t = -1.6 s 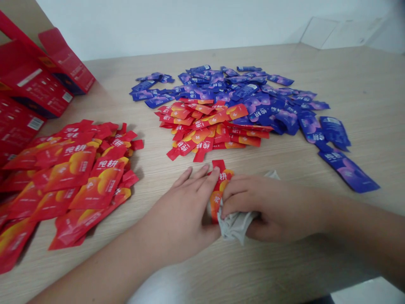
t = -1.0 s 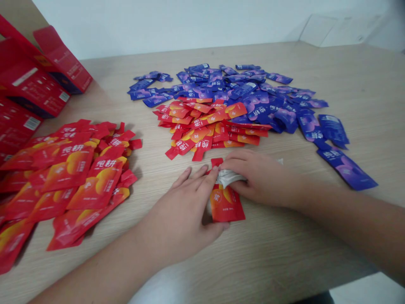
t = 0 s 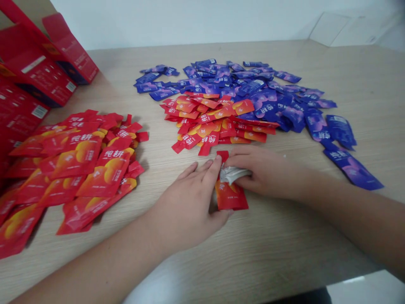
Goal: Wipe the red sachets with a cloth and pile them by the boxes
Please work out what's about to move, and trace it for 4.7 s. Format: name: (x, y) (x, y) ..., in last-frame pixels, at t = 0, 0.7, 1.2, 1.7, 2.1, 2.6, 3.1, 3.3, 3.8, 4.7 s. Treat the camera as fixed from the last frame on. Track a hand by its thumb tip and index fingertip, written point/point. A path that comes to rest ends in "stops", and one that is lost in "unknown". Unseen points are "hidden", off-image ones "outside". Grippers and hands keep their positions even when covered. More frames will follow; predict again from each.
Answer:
white cloth: (233, 175) (251, 150) (256, 147) (257, 145) (255, 152) (234, 188) (241, 173) (247, 229) (241, 183) (239, 156)
red sachet: (230, 187) (223, 177) (218, 183) (231, 191) (228, 196) (228, 201) (235, 193) (229, 185) (234, 194) (236, 195)
left hand: (228, 209)/(222, 160) (234, 207)/(235, 191) (208, 163)/(201, 174) (227, 204)/(229, 199) (238, 238)/(228, 174) (234, 240)/(226, 163) (232, 211)/(222, 160) (227, 211)/(223, 160) (233, 214)/(223, 159) (237, 221)/(237, 176)
right hand: (238, 180)/(225, 177) (243, 151)/(242, 147) (251, 147)/(251, 141) (251, 145)/(252, 137) (249, 155)/(246, 145) (239, 193)/(220, 189) (245, 184)/(228, 178) (253, 228)/(240, 234) (239, 190)/(230, 188) (238, 162)/(230, 156)

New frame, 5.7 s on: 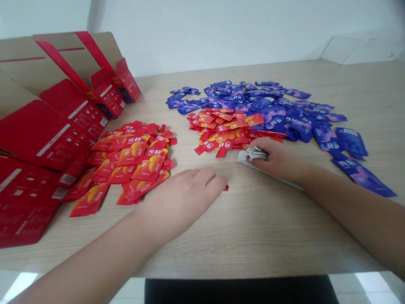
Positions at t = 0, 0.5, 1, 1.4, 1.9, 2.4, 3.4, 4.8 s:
white cloth: (253, 156) (252, 157) (251, 157) (252, 155) (253, 155) (248, 173) (248, 205) (246, 161)
red sachet: (225, 187) (128, 161) (120, 142) stops
red sachet: hidden hidden hidden (214, 142) (220, 158) (234, 179) (236, 179) (240, 178)
left hand: (206, 190)/(218, 187) (146, 149)/(140, 152) (191, 153)/(186, 147) (221, 142)/(209, 129) (208, 155)/(214, 158) (237, 196)/(237, 163) (238, 204)/(237, 161) (242, 199)/(233, 156)
right hand: (250, 160)/(248, 157) (249, 161)/(247, 156) (250, 160)/(248, 155) (250, 159)/(247, 155) (251, 159)/(248, 154) (251, 178)/(241, 172) (247, 200)/(238, 198) (246, 164)/(239, 161)

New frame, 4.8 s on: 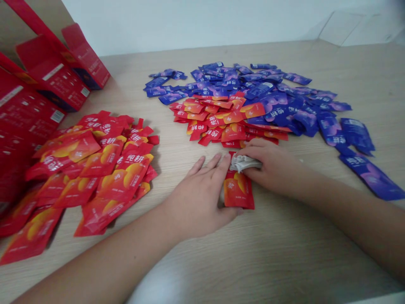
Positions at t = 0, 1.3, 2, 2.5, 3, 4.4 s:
white cloth: (244, 163) (254, 149) (256, 166) (240, 217) (246, 176) (246, 185)
red sachet: (239, 186) (242, 188) (218, 169) (225, 189) (230, 190) (233, 193)
left hand: (242, 212)/(230, 158) (248, 231)/(250, 185) (222, 186)/(217, 176) (229, 223)/(230, 166) (239, 211)/(231, 168) (237, 207)/(221, 161)
right hand: (244, 167)/(236, 163) (250, 153)/(244, 148) (254, 171)/(246, 161) (242, 215)/(223, 214) (247, 181)/(234, 176) (248, 186)/(233, 181)

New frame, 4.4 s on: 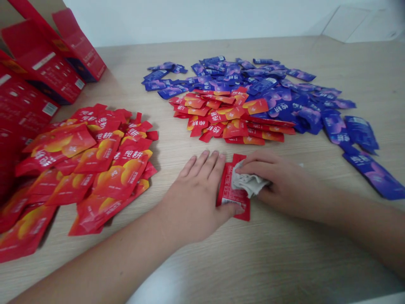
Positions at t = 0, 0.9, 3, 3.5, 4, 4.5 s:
white cloth: (249, 182) (252, 160) (253, 182) (245, 224) (249, 162) (245, 238)
left hand: (238, 205)/(223, 157) (237, 206)/(237, 166) (235, 208)/(236, 165) (232, 211)/(231, 160) (238, 222)/(233, 160) (229, 222)/(233, 164)
right hand: (250, 183)/(235, 179) (251, 166)/(242, 158) (278, 219)/(296, 217) (254, 211)/(232, 213) (247, 167)/(237, 162) (258, 236)/(234, 240)

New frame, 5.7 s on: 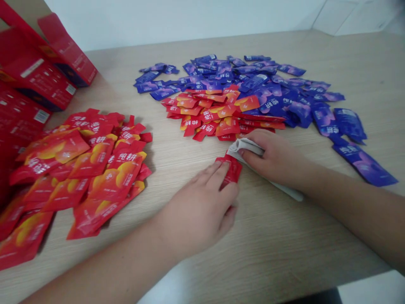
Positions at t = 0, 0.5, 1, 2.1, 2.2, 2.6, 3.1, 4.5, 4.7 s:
white cloth: (247, 150) (249, 149) (248, 150) (235, 155) (235, 154) (236, 154) (243, 156) (231, 215) (231, 193)
red sachet: (229, 170) (176, 137) hidden hidden hidden hidden hidden hidden hidden
red sachet: hidden hidden hidden hidden (209, 96) (204, 98) (222, 155) (221, 193) (223, 204)
left hand: (232, 210)/(233, 189) (167, 142)/(162, 132) (139, 133)/(130, 121) (219, 100)/(212, 92) (215, 100)/(209, 92) (211, 91)/(206, 81) (202, 161)/(208, 161) (233, 234)/(233, 157) (230, 236)/(230, 156)
right hand: (241, 151)/(239, 151) (241, 148)/(242, 151) (240, 150)/(239, 150) (237, 155)/(226, 150) (237, 155)/(226, 150) (237, 154)/(227, 149) (239, 155)/(230, 150) (242, 212)/(219, 214) (239, 193)/(214, 183)

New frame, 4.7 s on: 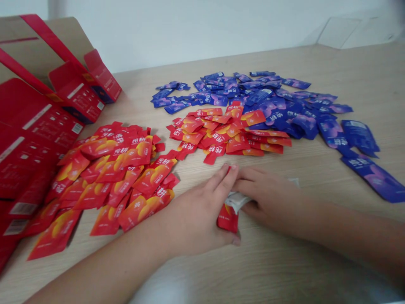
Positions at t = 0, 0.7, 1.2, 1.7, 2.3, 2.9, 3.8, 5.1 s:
white cloth: (237, 201) (241, 197) (238, 177) (253, 257) (242, 181) (243, 182) (244, 178) (239, 227)
red sachet: (228, 211) (236, 205) (235, 204) (231, 200) (235, 210) (243, 214) (248, 219) (235, 188)
left hand: (236, 244)/(235, 166) (237, 221)/(227, 166) (237, 231)/(225, 169) (229, 252)/(225, 173) (237, 251)/(229, 174) (235, 215)/(228, 180) (241, 228)/(256, 219) (237, 230)/(236, 164)
right hand: (245, 201)/(221, 191) (246, 200)/(228, 194) (242, 181)/(231, 176) (255, 258)/(241, 253) (246, 186)/(236, 181) (246, 185)/(236, 180) (245, 183)/(238, 182) (249, 225)/(232, 226)

